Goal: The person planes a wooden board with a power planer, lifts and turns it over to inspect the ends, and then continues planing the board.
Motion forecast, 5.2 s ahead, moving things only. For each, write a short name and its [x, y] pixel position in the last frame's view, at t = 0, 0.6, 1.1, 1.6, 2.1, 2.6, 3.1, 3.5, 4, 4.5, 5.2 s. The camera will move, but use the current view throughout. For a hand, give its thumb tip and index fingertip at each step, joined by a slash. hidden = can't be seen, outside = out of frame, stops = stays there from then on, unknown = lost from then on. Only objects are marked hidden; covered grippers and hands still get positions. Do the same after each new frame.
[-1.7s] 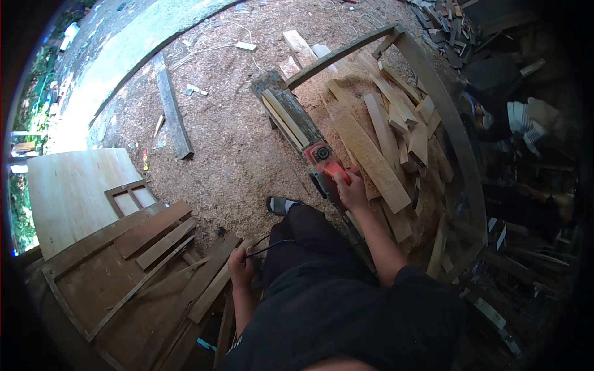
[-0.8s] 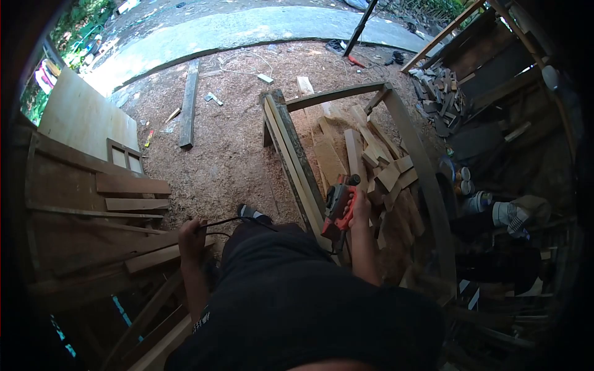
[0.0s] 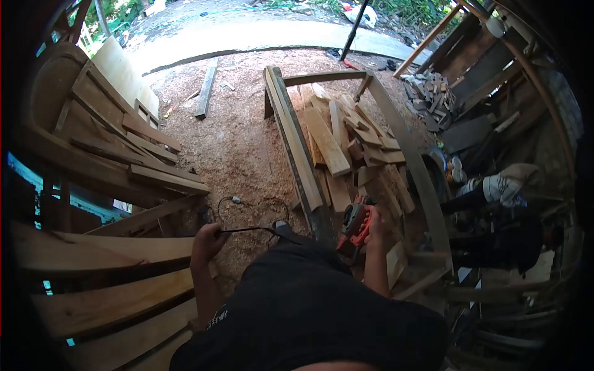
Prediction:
red electric planer: [357, 224] [366, 301] [373, 259] [366, 219] [361, 198] [357, 196] [356, 195] [362, 188] [367, 194] stops
long pale wooden board: [294, 139] [294, 139] [294, 139] [294, 139] [294, 139] [294, 139] [294, 139] [284, 158] [286, 151] [296, 141] [294, 100]
black power cord: [246, 229] outside [328, 271] [320, 210] [330, 193] [324, 197] [358, 215] stops
left hand: [227, 234]/[218, 235] [243, 294]/[236, 294] [265, 245]/[255, 248] [261, 217]/[255, 221] [280, 214]/[276, 218] [285, 226]/[280, 228] [316, 206]/[311, 196] [319, 208]/[314, 194] [315, 209]/[313, 197] [325, 192]/[323, 180] [333, 135]/[330, 131]
right hand: [371, 207]/[369, 214] [382, 278]/[380, 284] [387, 242]/[385, 247] [383, 205]/[379, 208] [373, 187]/[370, 191] [368, 185]/[364, 189] [360, 189]/[359, 191] [357, 191]/[364, 186] [327, 205]/[323, 194] [333, 188]/[331, 177] [338, 132]/[331, 127]

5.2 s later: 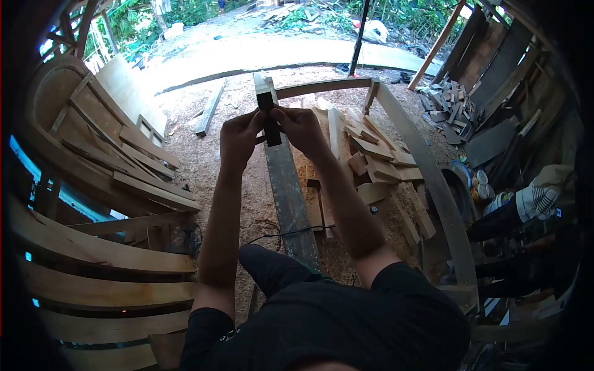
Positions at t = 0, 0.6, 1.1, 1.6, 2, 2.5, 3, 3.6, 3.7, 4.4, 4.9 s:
red electric planer: [372, 210] [372, 210] [372, 210] [372, 210] [372, 210] [372, 210] [372, 210] [372, 210] [350, 210] [353, 223] [335, 202]
long pale wooden board: [266, 100] [259, 100] [256, 100] [264, 104] [273, 134] [279, 159] [277, 162] [282, 166] stops
black power cord: [278, 234] [278, 234] [278, 234] [278, 234] [278, 234] [278, 234] [278, 234] [278, 234] [248, 196] [284, 189] [238, 204]
left hand: [261, 113]/[263, 111] [255, 114]/[256, 113] [252, 115]/[254, 114] [261, 123]/[262, 119] [278, 176]/[273, 163] [291, 222]/[286, 211] [289, 228]/[284, 225] [289, 229]/[282, 231] [289, 231]/[281, 233] [290, 242]/[286, 241] [262, 253]/[257, 249]
right hand: [275, 112]/[272, 110] [269, 114]/[266, 109] [266, 113]/[263, 112] [275, 121]/[271, 115] [289, 173]/[286, 161] [302, 222]/[298, 208] [301, 227]/[296, 211] [315, 212]/[321, 202] [337, 203]/[351, 200] [363, 210]/[363, 213] [347, 192]/[346, 194]

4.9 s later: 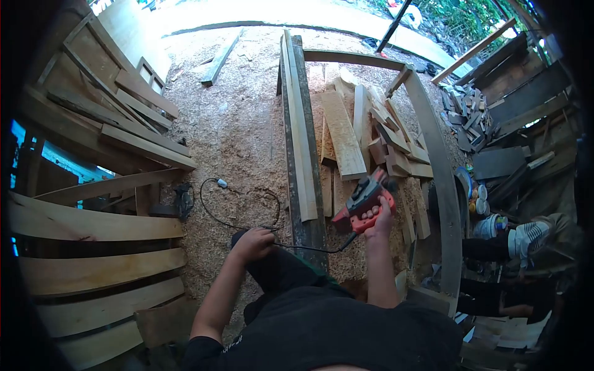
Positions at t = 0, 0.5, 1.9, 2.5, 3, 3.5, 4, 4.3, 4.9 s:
red electric planer: [366, 204] [330, 159] [325, 199] [321, 191] [314, 162] [304, 119] [295, 75] [290, 54] [285, 31]
black power cord: [302, 248] [257, 209] [238, 186] [234, 181] [227, 149] [234, 90] [231, 50] [227, 34] [216, 8]
left hand: [275, 249]/[269, 243] [237, 242]/[230, 237] [205, 217]/[188, 222] [200, 213]/[182, 219] [194, 186]/[177, 192] [201, 132]/[187, 134] [204, 82]/[192, 83] [199, 68]/[188, 70] [189, 50]/[181, 52]
right hand: [382, 197]/[379, 199] [342, 154]/[342, 153] [333, 198]/[328, 210] [327, 191]/[322, 204] [320, 162]/[315, 174] [311, 122]/[307, 133] [302, 78]/[298, 85] [299, 53]/[296, 59] [293, 21]/[288, 27]

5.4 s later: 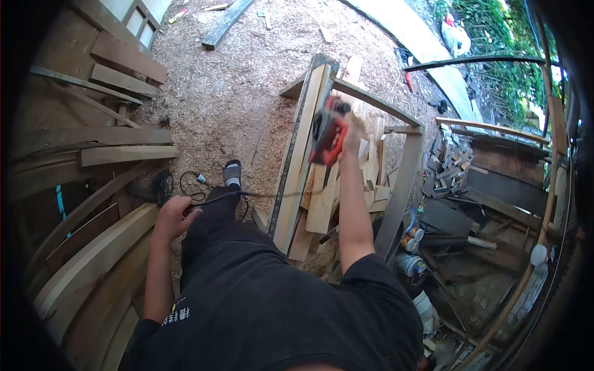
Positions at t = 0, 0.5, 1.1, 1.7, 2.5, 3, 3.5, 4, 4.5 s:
red electric planer: [329, 132] [309, 284] [305, 302] [318, 268] [318, 261] [322, 268] [322, 268] hidden hidden
long pale wooden board: [300, 158] [300, 158] [300, 158] [300, 158] [300, 158] [292, 229] [333, 324] [348, 346] [346, 344]
black power cord: [239, 193] [252, 321] [254, 335] [274, 301] [280, 284] [266, 321] stops
left hand: [199, 212]/[188, 210] [218, 285]/[207, 280] [209, 322]/[204, 323] [238, 317]/[235, 311] [257, 285]/[258, 274] [267, 280]/[277, 271] [316, 331]/[320, 324] [337, 353]/[337, 341] [333, 351]/[335, 339]
right hand: [349, 120]/[339, 126] [329, 270]/[324, 275] [319, 292]/[319, 295] [330, 261]/[327, 265] [311, 261]/[313, 259] [283, 284]/[284, 277] [328, 333]/[329, 326] [349, 348]/[346, 338] [345, 346]/[341, 336]

